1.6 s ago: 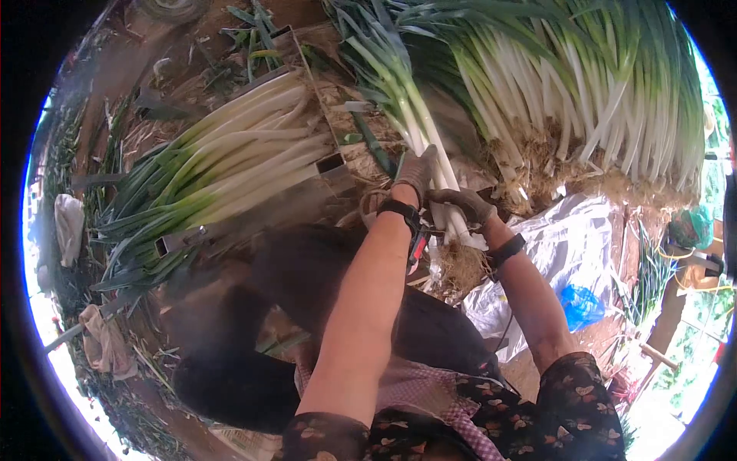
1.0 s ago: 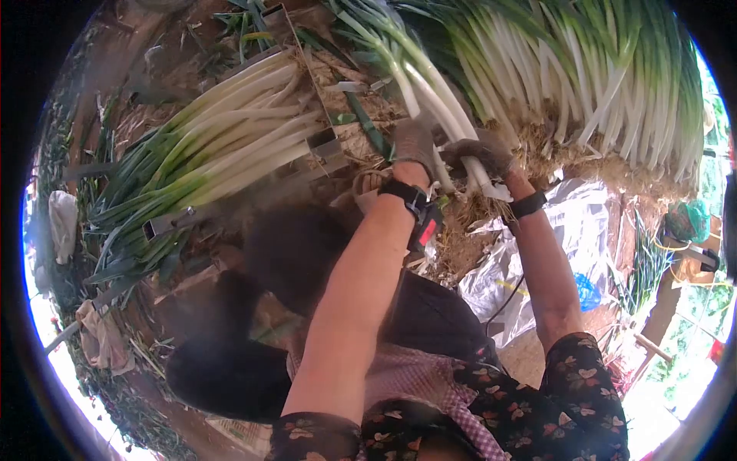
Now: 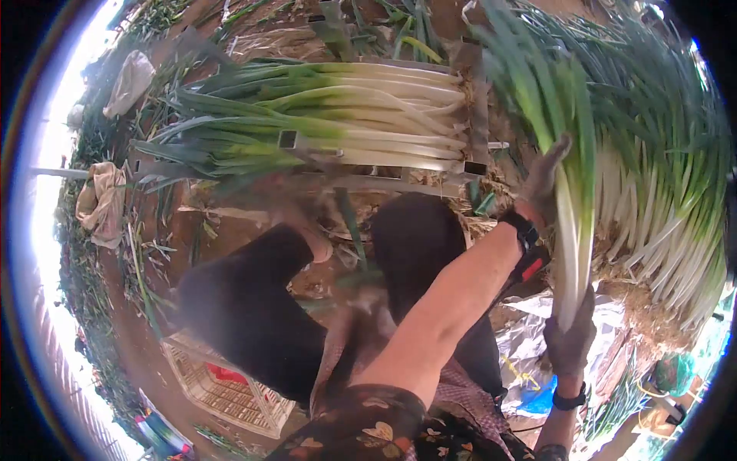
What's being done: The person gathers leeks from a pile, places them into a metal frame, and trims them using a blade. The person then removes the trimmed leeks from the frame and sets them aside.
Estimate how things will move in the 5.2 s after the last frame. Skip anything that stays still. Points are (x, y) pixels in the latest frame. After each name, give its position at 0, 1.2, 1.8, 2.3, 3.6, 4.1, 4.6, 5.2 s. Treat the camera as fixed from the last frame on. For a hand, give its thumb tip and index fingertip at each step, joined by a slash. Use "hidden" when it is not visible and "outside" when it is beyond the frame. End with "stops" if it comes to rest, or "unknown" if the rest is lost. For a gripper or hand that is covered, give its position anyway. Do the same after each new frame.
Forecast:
bunch of leeks: (570, 161) (322, 113) (324, 112) (339, 118) hidden hidden hidden hidden
bunch of leeks: hidden hidden hidden hidden (603, 174) (575, 165) (580, 162) (569, 159)
left hand: (562, 139)/(573, 144) (313, 88)/(303, 67) (315, 99)/(301, 78) (309, 101)/(299, 79) (603, 178)/(594, 177) (569, 181)/(563, 187) (571, 174)/(569, 186) (562, 173)/(551, 183)
right hand: (557, 321)/(591, 280) (372, 111)/(386, 90) (376, 104)/(387, 85) (380, 107)/(394, 85) (580, 228)/(597, 229) (554, 220)/(563, 216) (581, 197)/(587, 201) (557, 198)/(556, 196)

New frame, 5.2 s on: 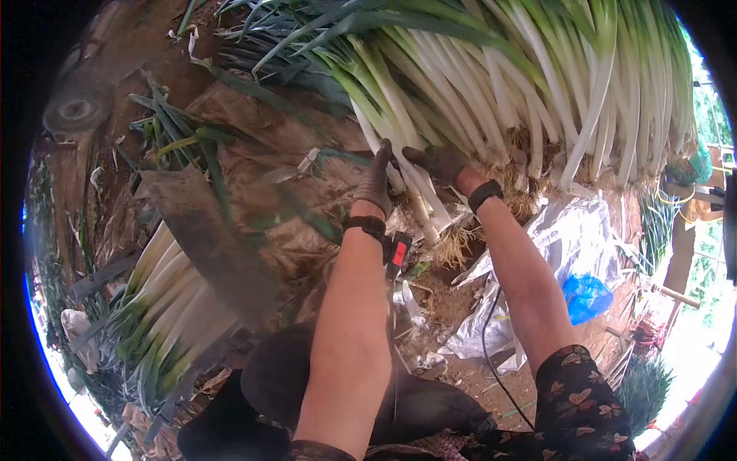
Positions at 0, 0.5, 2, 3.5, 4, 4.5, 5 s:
bunch of leeks: (380, 115) (363, 124) (313, 273) (289, 193) (286, 203) (300, 228) (308, 208)
left hand: (387, 139)/(394, 149) (390, 151)/(396, 152) (331, 218)/(370, 201) (380, 235)/(375, 218) (392, 242)/(403, 233) (348, 220)/(367, 206) (363, 245)/(362, 234)
right hand: (414, 161)/(416, 151) (401, 205)/(421, 179) (452, 345)/(438, 288) (434, 247)/(426, 231) (400, 268)/(403, 198) (393, 306)/(402, 263) (394, 212)/(401, 201)

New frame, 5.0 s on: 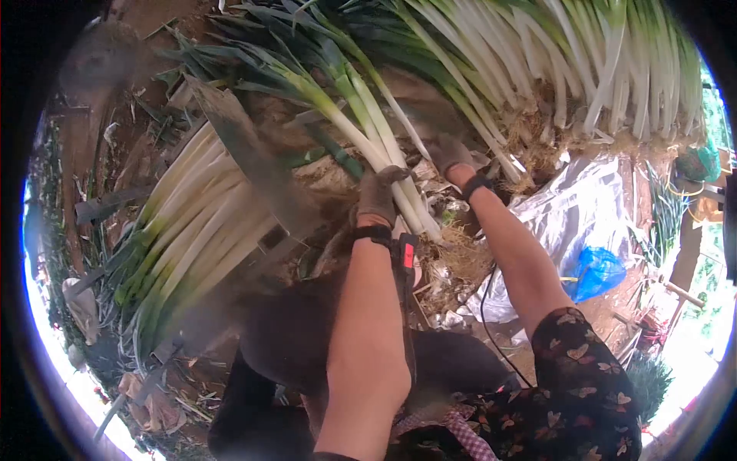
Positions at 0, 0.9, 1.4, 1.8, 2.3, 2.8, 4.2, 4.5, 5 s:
bunch of leeks: (355, 119) (357, 120) (348, 99) (370, 145) hidden (112, 282) (139, 217) (138, 219) (137, 226)
left hand: (402, 169)/(399, 162) (411, 158)/(406, 156) (399, 130)/(413, 136) (359, 136)/(387, 122) unknown
right hand: (428, 151)/(433, 142) (446, 211)/(445, 189) (448, 214)/(451, 164) (520, 333)/(526, 264) (525, 402)/(571, 386) (167, 177)/(148, 166) (154, 187)/(158, 170) (154, 187)/(161, 165) (170, 191)/(172, 162)

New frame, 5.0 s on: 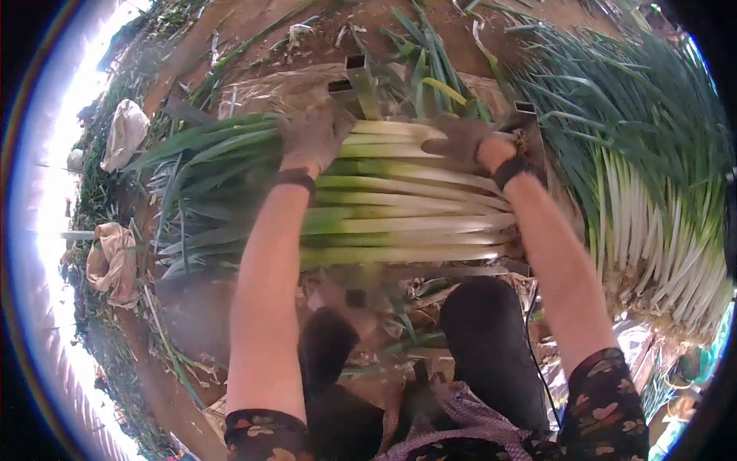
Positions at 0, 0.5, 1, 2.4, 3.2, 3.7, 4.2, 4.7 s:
bunch of leeks: (351, 138) (351, 141) (360, 134) (386, 127) (385, 139) (367, 135) (387, 133) hidden
left hand: (346, 123)/(328, 104) (346, 158)/(333, 115) (349, 147)/(336, 109) (353, 143)/(338, 110) (346, 161)/(331, 129) (357, 129)/(339, 108) (349, 133)/(339, 109) (472, 171)/(452, 139)
right hand: (429, 151)/(434, 129) (445, 165)/(450, 131) (448, 149)/(450, 121) (506, 147)/(494, 128) (492, 146)/(481, 129) (490, 144)/(476, 125) (566, 235)/(566, 209) (588, 336)/(589, 329)

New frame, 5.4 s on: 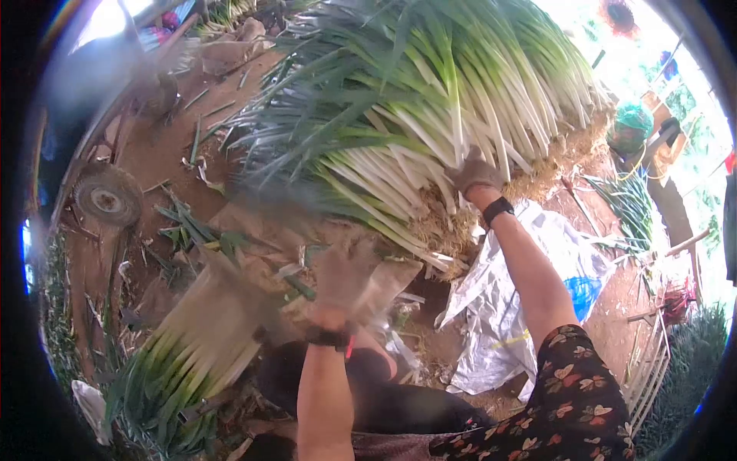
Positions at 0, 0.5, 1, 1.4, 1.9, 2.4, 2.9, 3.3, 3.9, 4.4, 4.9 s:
bunch of leeks: (454, 98) (470, 103) (458, 98) (440, 103) (402, 255) (326, 282) (332, 274) (331, 288) (307, 285) (125, 414) (178, 403)
left hand: (369, 251)/(363, 238) (379, 241)/(380, 233) (375, 246)/(377, 233) (389, 246)/(391, 226) (408, 281)/(432, 267) (332, 270)/(351, 262) (369, 270)/(373, 271) (357, 280)/(364, 283) (282, 286)/(301, 265) unknown
right hand: (451, 167)/(473, 146) (472, 144)/(497, 113) (460, 156)/(491, 121) (451, 169)/(466, 133) (473, 368)/(481, 301) (408, 355)/(402, 315) (398, 330)/(402, 319) (422, 363)/(421, 347) (459, 388)/(450, 356) (204, 381)/(169, 360) (239, 348)/(225, 342)

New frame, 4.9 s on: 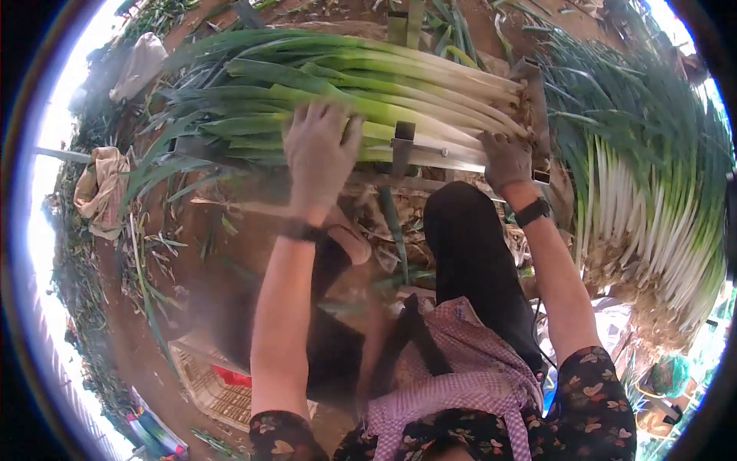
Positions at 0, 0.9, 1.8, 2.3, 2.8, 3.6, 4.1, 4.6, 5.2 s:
bunch of leeks: (363, 109) (379, 118) (418, 119) (408, 119) (385, 118) hidden hidden hidden hidden
left hand: (357, 123)/(348, 113) (341, 97)/(325, 98) (379, 139)/(372, 109) (377, 136)/(377, 118) (388, 142)/(391, 120) (344, 133)/(347, 100) (391, 28)/(389, 16) (667, 183)/(668, 175) (644, 247)/(639, 241)
right hand: (494, 155)/(484, 136) (452, 136)/(456, 128) (509, 154)/(506, 167) (484, 154)/(477, 162) (503, 156)/(501, 155) (592, 197)/(595, 172) (655, 244)/(679, 249) (653, 247)/(676, 246) (656, 248)/(677, 241)

